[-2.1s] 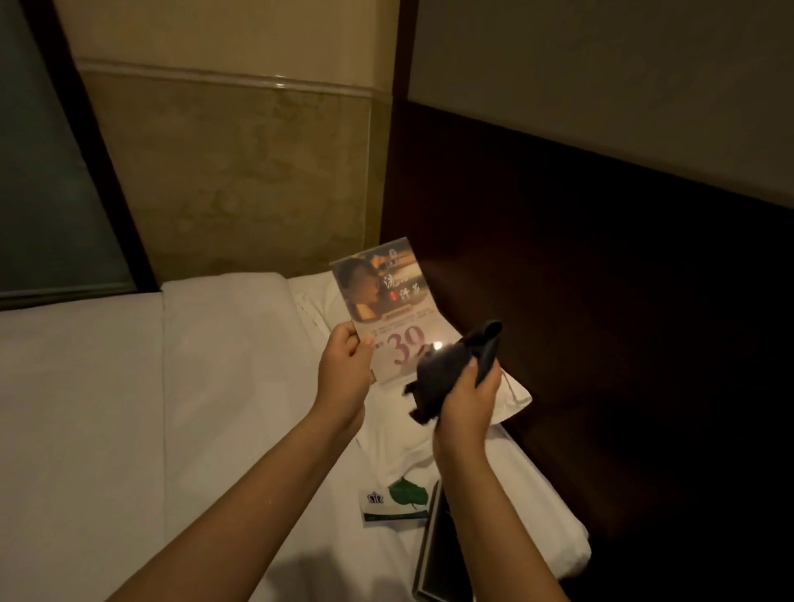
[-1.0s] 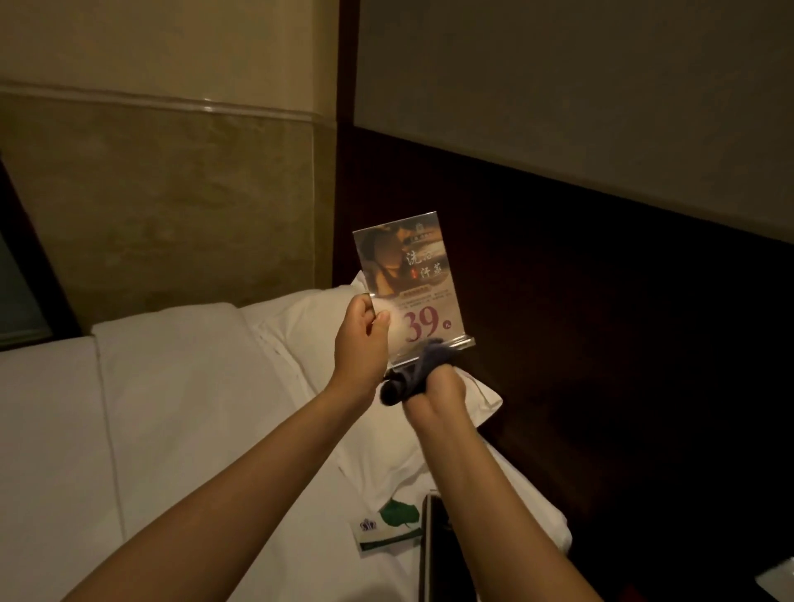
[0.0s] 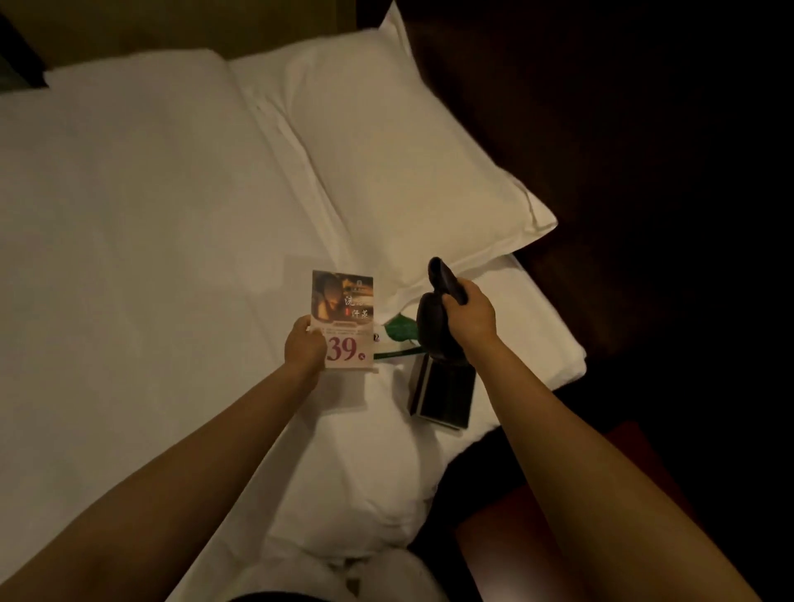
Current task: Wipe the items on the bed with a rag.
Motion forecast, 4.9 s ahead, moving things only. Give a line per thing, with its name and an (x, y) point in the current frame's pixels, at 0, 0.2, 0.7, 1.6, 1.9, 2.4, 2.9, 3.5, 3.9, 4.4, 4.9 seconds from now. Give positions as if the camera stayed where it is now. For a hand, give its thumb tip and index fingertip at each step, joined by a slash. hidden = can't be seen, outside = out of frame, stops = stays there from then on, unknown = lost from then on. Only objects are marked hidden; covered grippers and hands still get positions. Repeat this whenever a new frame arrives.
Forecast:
acrylic price sign marked 39: (342, 320) (327, 360) (306, 366) stops
dark gray rag: (438, 313) (439, 333) (447, 340) (400, 308) (393, 277) (418, 273) (455, 291) (485, 356) (501, 381) (515, 402) (498, 401)
white sign with green leaf: (395, 336) (395, 336) (395, 336) (415, 312) (428, 280) (424, 280) (416, 301) (367, 342) (378, 339) (370, 333) (370, 333)
black leather box with crown logo: (444, 382) (444, 382) (444, 382) (444, 382) (444, 382) (444, 382) (444, 382) (444, 382) (444, 382) (453, 369) (463, 369)
left hand: (325, 332)/(324, 319) (316, 376)/(315, 364) (348, 351)/(343, 331) (381, 329)/(383, 325) (390, 303)/(390, 279) (393, 297)/(397, 288) (385, 314)/(390, 310) (351, 353)/(349, 340) (391, 361)/(379, 317) (446, 386)/(416, 361) (458, 383)/(439, 383)
right hand: (447, 295)/(448, 282) (447, 318)/(446, 307) (454, 328)/(453, 316) (408, 323)/(407, 292) (409, 307)/(397, 265) (432, 298)/(428, 258) (471, 311)/(462, 275) (497, 358)/(492, 333) (514, 385)/(510, 359) (528, 407)/(524, 381) (511, 411)/(504, 383)

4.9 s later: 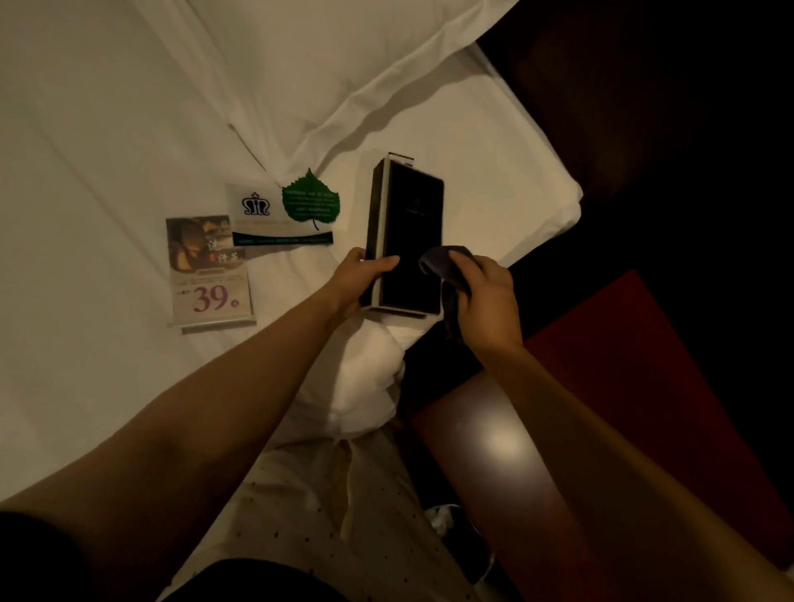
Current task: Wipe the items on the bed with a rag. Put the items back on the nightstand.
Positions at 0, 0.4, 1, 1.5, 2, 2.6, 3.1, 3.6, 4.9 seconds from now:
dark gray rag: (448, 276) (389, 227) (331, 149) (401, 284) (615, 528) (615, 502) (599, 478) (575, 480) hidden
black leather box with crown logo: (407, 237) (391, 219) (345, 167) (357, 302) (564, 421) (628, 367) (635, 364) (634, 365) hidden
left hand: (398, 258)/(379, 260) (361, 240)/(366, 233) (314, 187)/(336, 195) (345, 313)/(349, 295) (519, 396)/(525, 407) (599, 362)/(589, 348) (598, 358)/(606, 326) (603, 369)/(612, 329) (249, 223)/(236, 189)
right hand: (464, 287)/(456, 249) (418, 244)/(391, 198) (378, 187)/(332, 108) (430, 302)/(418, 234) (636, 553)/(655, 512) (616, 523)/(641, 501) (575, 471)/(609, 462) (546, 479)/(580, 467) (321, 226)/(347, 219)

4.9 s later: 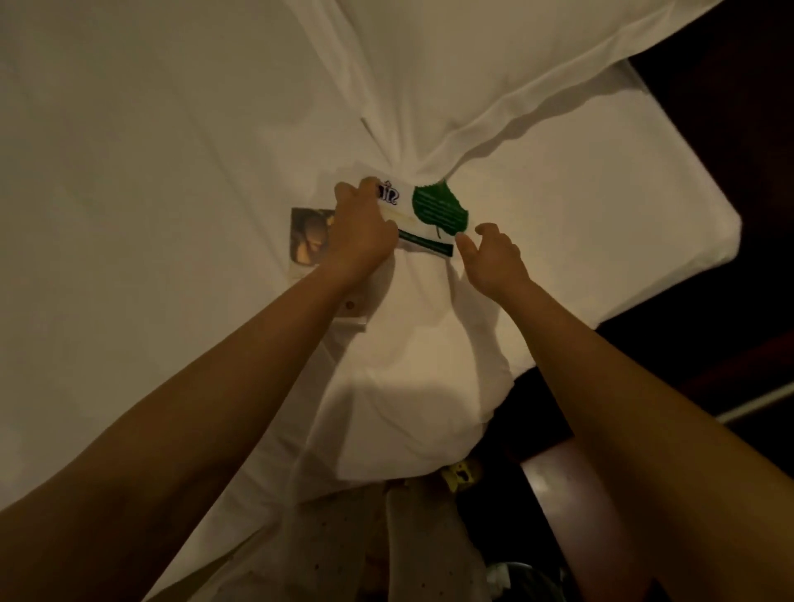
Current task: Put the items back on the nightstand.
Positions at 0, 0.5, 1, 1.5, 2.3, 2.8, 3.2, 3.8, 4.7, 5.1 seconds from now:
white sign with green leaf: (412, 213) (416, 206) (433, 209) (600, 296) outside outside outside outside stops
left hand: (385, 220)/(374, 182) (368, 188)/(360, 170) (380, 199)/(370, 165) (563, 285)/(564, 261) outside outside outside outside (433, 258)/(425, 221) (303, 257)/(281, 240)
right hand: (459, 231)/(479, 228) (456, 208)/(472, 211) (481, 232)/(474, 233) (667, 339)/(686, 320) outside outside outside outside (506, 301)/(522, 277) (370, 270)/(377, 255)

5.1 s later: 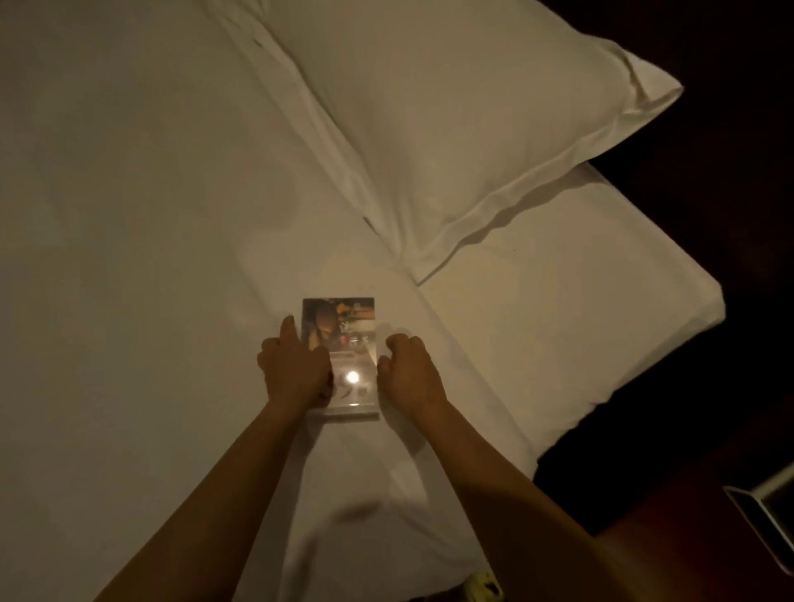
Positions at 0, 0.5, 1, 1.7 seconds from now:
acrylic price sign marked 39: (340, 355) (412, 325) outside outside
left hand: (315, 346)/(292, 330) (398, 292)/(396, 310) (768, 417)/(784, 377) outside
right hand: (382, 355)/(387, 339) (431, 338)/(436, 327) outside outside

